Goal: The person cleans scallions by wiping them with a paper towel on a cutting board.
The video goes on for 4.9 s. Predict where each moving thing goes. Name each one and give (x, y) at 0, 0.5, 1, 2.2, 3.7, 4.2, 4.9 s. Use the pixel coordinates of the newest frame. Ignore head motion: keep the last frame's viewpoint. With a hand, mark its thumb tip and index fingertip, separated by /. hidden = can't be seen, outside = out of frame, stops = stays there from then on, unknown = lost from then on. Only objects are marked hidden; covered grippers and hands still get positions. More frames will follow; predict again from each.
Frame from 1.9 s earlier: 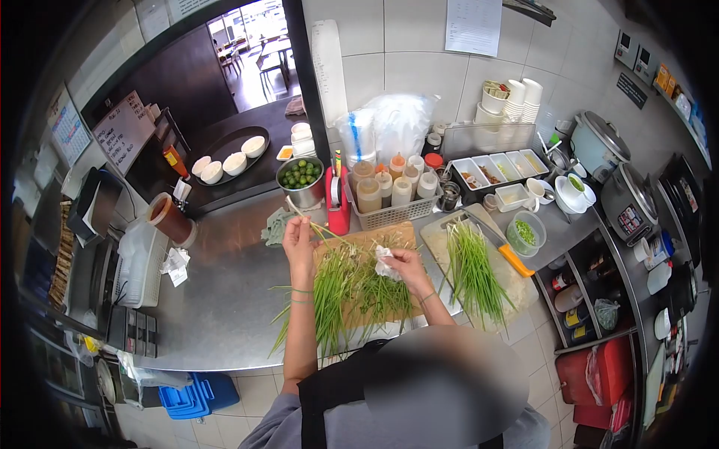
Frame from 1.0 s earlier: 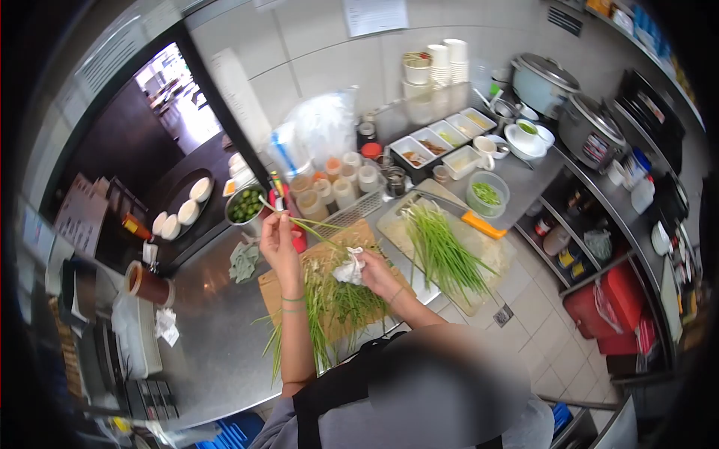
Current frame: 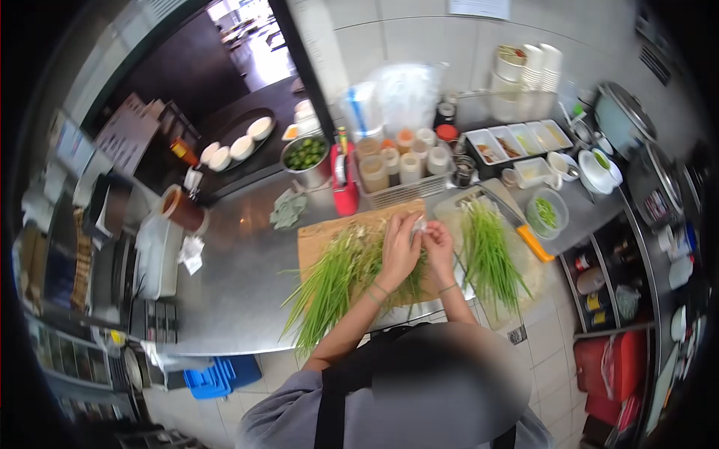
crumpled white paper towel: (419, 227) (406, 242) (408, 239) (391, 254) (385, 263) (407, 242) (394, 250)
left hand: (420, 232)/(421, 217) (337, 251)/(334, 246) (308, 267)/(307, 267) (367, 253)/(363, 251) (374, 264)/(370, 262) (370, 268)/(368, 265) (364, 254)/(364, 246)
right hand: (422, 230)/(424, 225) (411, 229)/(411, 224) (416, 226)/(415, 222) (388, 246)/(384, 242) (381, 255)/(386, 257) (409, 221)/(410, 223) (393, 241)/(397, 239)

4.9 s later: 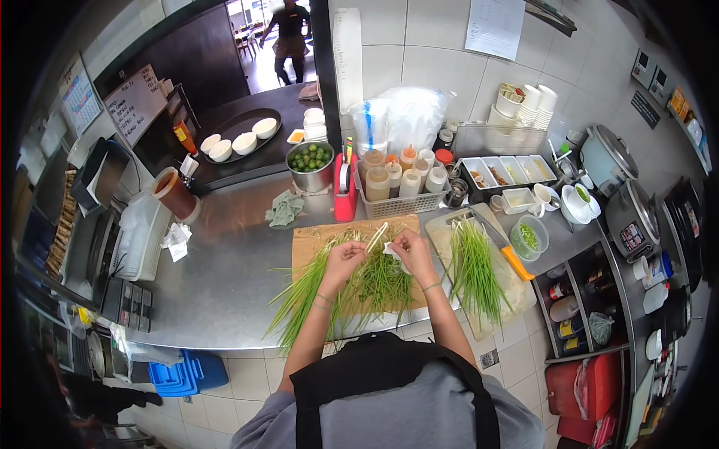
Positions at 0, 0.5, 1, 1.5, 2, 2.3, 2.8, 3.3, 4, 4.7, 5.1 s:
crumpled white paper towel: (394, 254) (390, 265) (392, 256) (398, 249) (385, 265) (385, 259) (379, 260) (382, 253) (373, 257) (381, 246) (374, 256)
green scallion with white root: (359, 260) (372, 259) (373, 266) (365, 260) (374, 264) (376, 260) (363, 243) (374, 247) (372, 246) (365, 253) (370, 243)
left hand: (366, 255)/(366, 247) (379, 255)/(378, 250) (375, 267)/(375, 258) (365, 263)/(364, 253) (374, 242)/(374, 238) (378, 232)/(376, 232) (357, 208)/(354, 209) (369, 219)/(368, 222) (355, 214)/(356, 215) (354, 217)/(355, 220) (346, 209)/(346, 212)
right hand: (394, 245)/(398, 244) (390, 248)/(390, 246) (394, 239)/(395, 236) (402, 234)/(398, 235) (378, 251)/(377, 255) (379, 246)/(378, 247) (374, 259)/(378, 257) (378, 249)/(380, 241) (379, 260)/(381, 252) (382, 248)/(385, 244) (383, 261)/(387, 256)

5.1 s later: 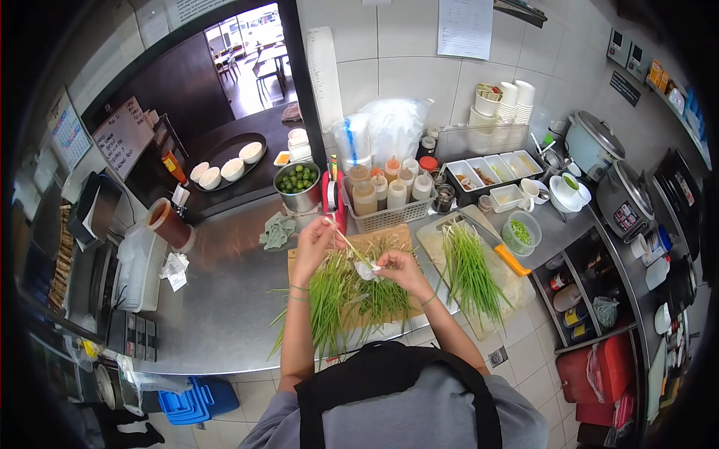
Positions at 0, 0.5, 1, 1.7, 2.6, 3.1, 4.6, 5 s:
crumpled white paper towel: (366, 269) (379, 259) (372, 264) (368, 271) (367, 261) (365, 273) hidden (389, 280)
green scallion with white root: (361, 257) (342, 249) (366, 257) (343, 240) (369, 260) (357, 236) (490, 257) hidden
left hand: (334, 226)/(335, 229) (324, 215)/(320, 220) (362, 222)/(355, 227) (322, 197)/(319, 205) (370, 229)/(367, 232) (326, 191)/(327, 195) (482, 219)/(480, 223) (450, 217)/(449, 213)
right hand: (376, 273)/(379, 268) (386, 252)/(388, 250) (363, 255)/(367, 251) (370, 270)/(372, 267) (371, 250)/(374, 246) (372, 261)/(375, 257) (399, 258)/(400, 253) (400, 257)/(397, 256)

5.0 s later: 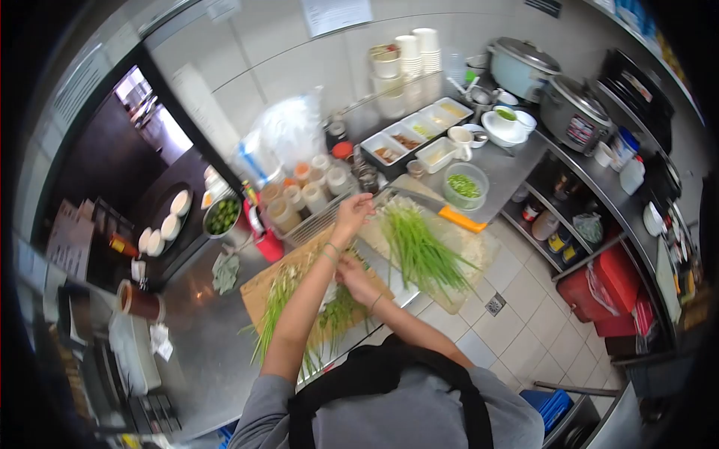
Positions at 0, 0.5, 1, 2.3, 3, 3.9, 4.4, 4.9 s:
crumpled white paper towel: (331, 290) (308, 281) (308, 278) (327, 274) (294, 291) (312, 295) (316, 273) (311, 297)
green scallion with white root: hidden hidden hidden (264, 334) (273, 298) (294, 304) stops
left hand: (370, 204)/(370, 200) (308, 282)/(305, 270) (306, 278)/(298, 270) (263, 302)/(260, 301) (270, 289)/(268, 288) (292, 296)/(289, 295) (298, 300)/(293, 301) (297, 293)/(296, 292)
right hand: (333, 263)/(331, 263) (318, 257)/(310, 260) (321, 258)/(318, 250) (323, 256)/(325, 258) (288, 282)/(285, 276) (301, 286)/(304, 283) (306, 262)/(308, 258) (299, 286)/(297, 285)

